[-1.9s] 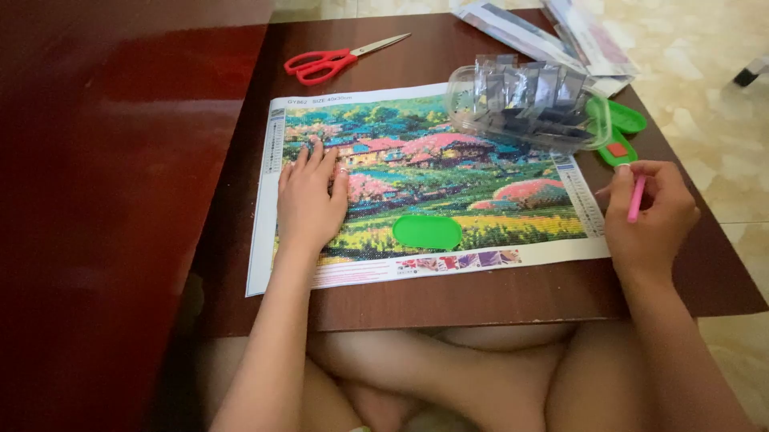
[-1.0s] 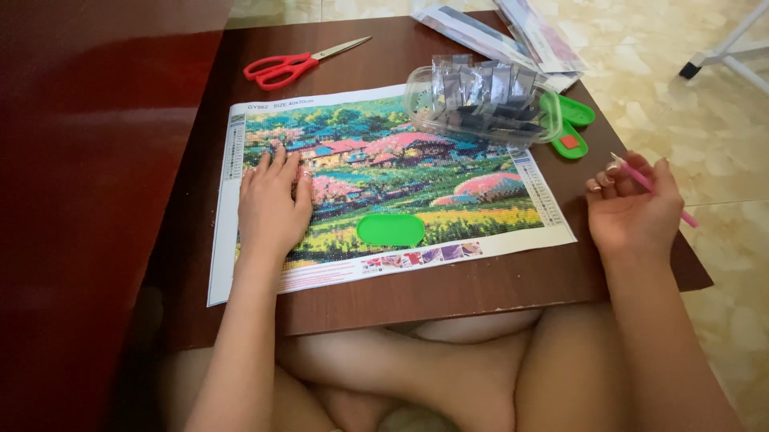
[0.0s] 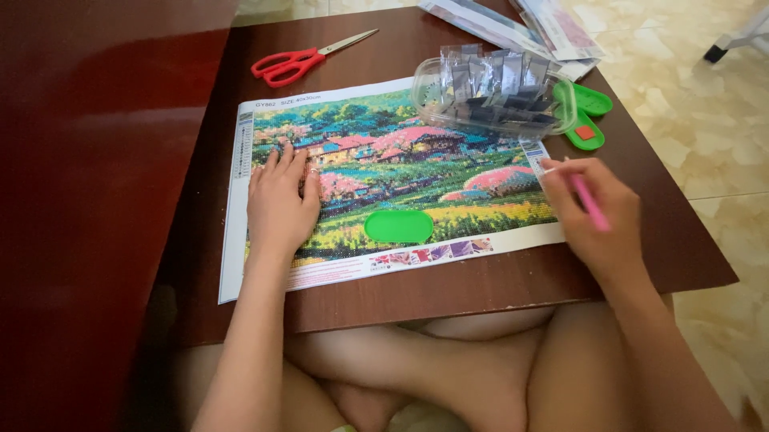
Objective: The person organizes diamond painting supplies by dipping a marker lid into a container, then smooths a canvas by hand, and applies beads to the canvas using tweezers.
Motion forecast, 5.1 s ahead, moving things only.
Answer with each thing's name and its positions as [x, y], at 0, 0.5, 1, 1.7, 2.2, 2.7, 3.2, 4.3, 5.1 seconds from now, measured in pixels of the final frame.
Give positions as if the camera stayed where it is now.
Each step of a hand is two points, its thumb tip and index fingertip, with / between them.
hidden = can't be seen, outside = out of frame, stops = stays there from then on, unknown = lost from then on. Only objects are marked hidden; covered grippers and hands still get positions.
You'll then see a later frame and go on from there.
pink applicator pen: [586, 198] [555, 205] [424, 226] [514, 100] [518, 77] [548, 57] [565, 41] [673, 66] [609, 99]
green oval tray: [399, 226] [399, 226] [399, 226] [484, 88] [511, 65] [519, 49] [530, 31] [638, 49] [592, 185]
left hand: [312, 173]/[306, 149] [314, 172]/[306, 153] [314, 172]/[306, 154] [309, 171]/[302, 148] [309, 171]/[303, 149] [314, 171]/[308, 154] [488, 88]/[502, 38] [519, 59]/[506, 67] [506, 70]/[498, 71]
right hand: [546, 178]/[549, 179] [505, 203]/[533, 183] [399, 251]/[409, 208] [480, 118]/[504, 76] [523, 74]/[506, 53] [521, 72]/[543, 37] [534, 47]/[557, 12] [635, 71]/[676, 34] [583, 114]/[606, 91]

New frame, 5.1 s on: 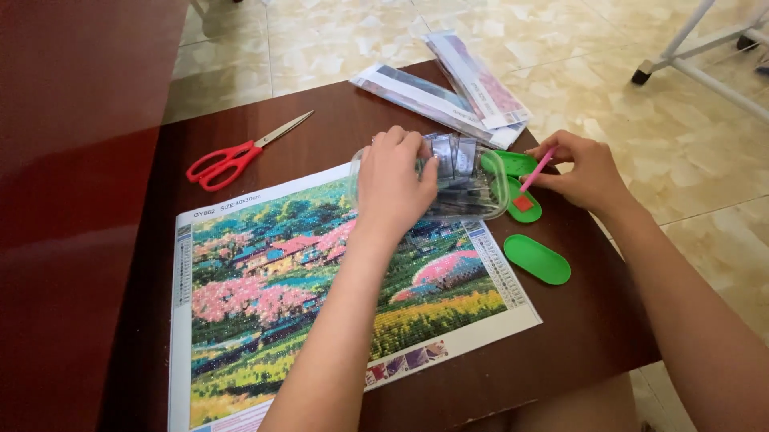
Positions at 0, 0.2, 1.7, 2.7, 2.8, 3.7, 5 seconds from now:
pink applicator pen: [540, 167] [535, 167] [467, 160] [470, 174] [465, 176] [473, 150] [474, 155]
green oval tray: [511, 163] [508, 163] [438, 153] [422, 185] [420, 187] [426, 146] [422, 161]
green oval tray: hidden hidden [382, 155] [381, 160] [375, 158] [347, 151] [410, 148]
left hand: [433, 164]/[425, 166] [432, 166]/[424, 169] [391, 182]/[383, 148] [393, 182]/[384, 149] [390, 181]/[378, 148] [349, 157]/[357, 134] [394, 158]/[410, 144]
right hand: [519, 183]/[536, 158] [514, 183]/[531, 158] [456, 165]/[463, 138] [440, 198]/[461, 174] [435, 202]/[454, 177] [442, 157]/[465, 140] [448, 160]/[463, 156]

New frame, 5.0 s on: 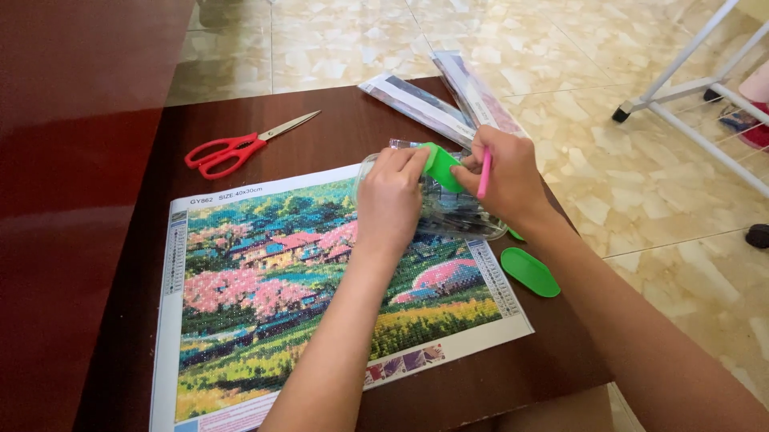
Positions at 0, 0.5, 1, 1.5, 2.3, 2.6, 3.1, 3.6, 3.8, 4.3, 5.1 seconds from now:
pink applicator pen: [485, 169] [499, 160] [528, 153] [520, 162] [519, 166] [520, 166] [522, 166] [524, 169] [523, 168] [506, 194] [531, 173]
green oval tray: [445, 168] [454, 157] [456, 153] [446, 159] [446, 161] [448, 162] [448, 160] [450, 161] [450, 160] [469, 163] [468, 172]
green oval tray: [427, 156] [421, 164] [390, 177] [407, 190] hidden hidden hidden hidden hidden [378, 189] [378, 189]
left hand: [410, 164]/[428, 152] [416, 166]/[430, 154] [384, 174]/[379, 158] [426, 146]/[419, 135] [431, 154]/[422, 139] [432, 149]/[423, 139] [434, 149]/[424, 136] [437, 156]/[426, 137] [440, 150]/[426, 136] [436, 164]/[409, 134] [440, 165]/[444, 152]
right hand: [459, 171]/[476, 169] [471, 161]/[489, 161] [469, 161]/[507, 155] [459, 165]/[497, 159] [465, 166]/[499, 162] [464, 167]/[500, 164] [466, 166]/[500, 164] [469, 166]/[503, 163] [468, 166]/[503, 164] [490, 173]/[491, 174] [482, 176]/[517, 174]

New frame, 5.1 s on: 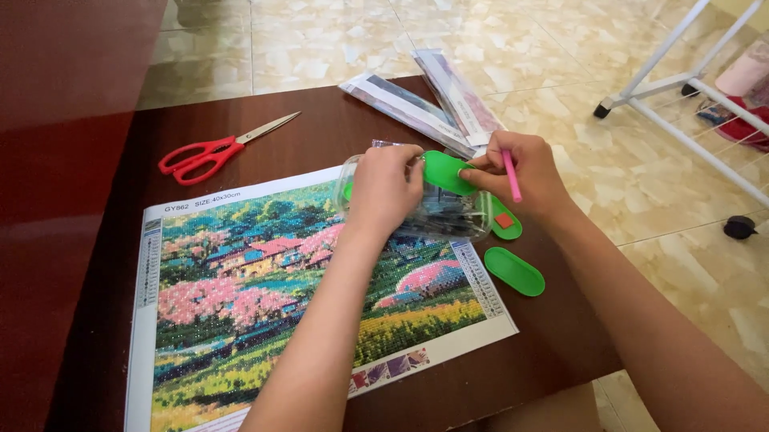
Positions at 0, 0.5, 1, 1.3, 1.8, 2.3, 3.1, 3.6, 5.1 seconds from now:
pink applicator pen: [511, 173] [492, 182] [503, 191] [504, 195] [509, 197] [556, 165] [445, 172] [481, 175] [513, 154]
green oval tray: [448, 173] [443, 180] [459, 177] [459, 178] [471, 174] [475, 163] [404, 183] [431, 182] [454, 153]
green oval tray: [351, 191] [351, 191] [351, 191] [351, 191] [351, 191] [380, 192] [380, 205] [386, 209] [415, 169]
left hand: [420, 166]/[425, 153] [417, 179]/[410, 185] [428, 179]/[428, 188] [428, 179]/[432, 186] [415, 178]/[424, 191] [378, 179]/[380, 187] [365, 199]/[356, 198] [372, 208]/[356, 200] [397, 162]/[405, 181]
right hand: [463, 176]/[497, 173] [463, 182]/[483, 179] [481, 178]/[500, 179] [482, 177]/[501, 179] [495, 176]/[508, 177] [489, 167]/[536, 168] [411, 175]/[437, 169] [441, 175]/[471, 175] [461, 151]/[490, 162]

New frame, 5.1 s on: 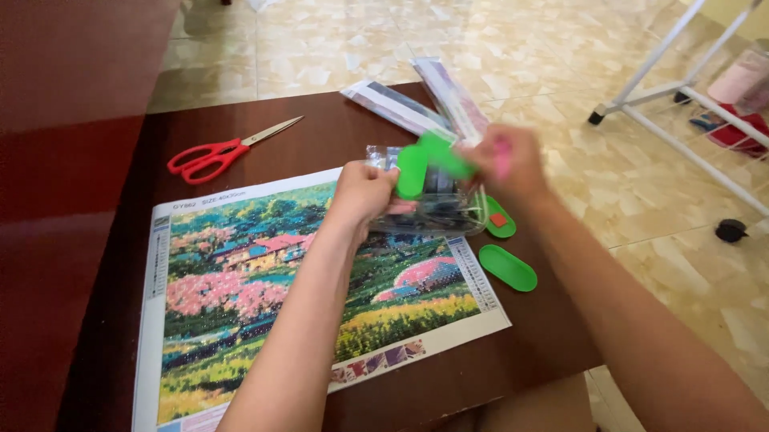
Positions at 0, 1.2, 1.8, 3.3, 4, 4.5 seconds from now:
pink applicator pen: [501, 156] [566, 225] [504, 228] [536, 225] [399, 362] [491, 286]
green oval tray: [446, 156] [526, 218] hidden [515, 218] stops
green oval tray with red wax square: [497, 218] [497, 218] [491, 210] [517, 214] [510, 222] [510, 222]
left hand: [393, 166]/[401, 184] [438, 253]/[438, 205] [433, 257]/[421, 210] [335, 303]/[300, 276] [347, 329]/[315, 296] [347, 324]/[317, 290]
right hand: [453, 155]/[480, 165] [537, 217]/[564, 228] [482, 226]/[503, 221] [504, 207]/[531, 205] [376, 320]/[368, 306] [491, 241]/[496, 248]

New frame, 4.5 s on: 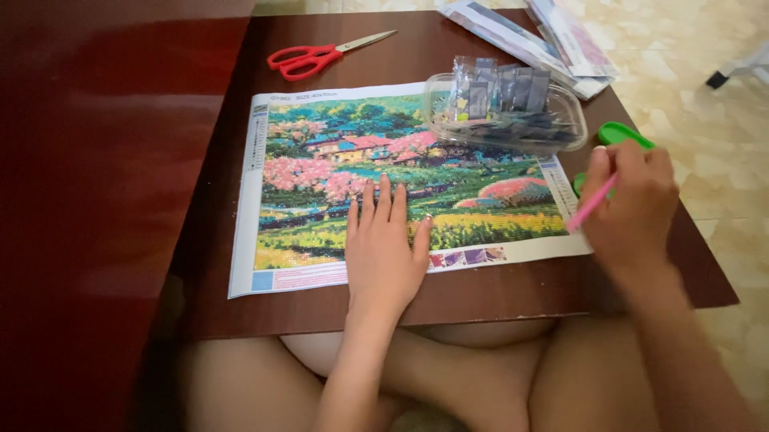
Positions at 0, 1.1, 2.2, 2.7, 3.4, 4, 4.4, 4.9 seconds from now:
pink applicator pen: [595, 199] [576, 168] stops
left hand: [430, 218]/[401, 185] [427, 218]/[401, 186] [412, 216]/[394, 187] [413, 216]/[395, 186] [390, 186]/[379, 160] [390, 188]/[379, 162] [391, 186]/[380, 160] [367, 143]/[343, 120]
right hand: [602, 154]/[605, 165] [585, 185]/[608, 162] [456, 207]/[466, 180] [424, 212]/[441, 182] [399, 192]/[403, 162] stops

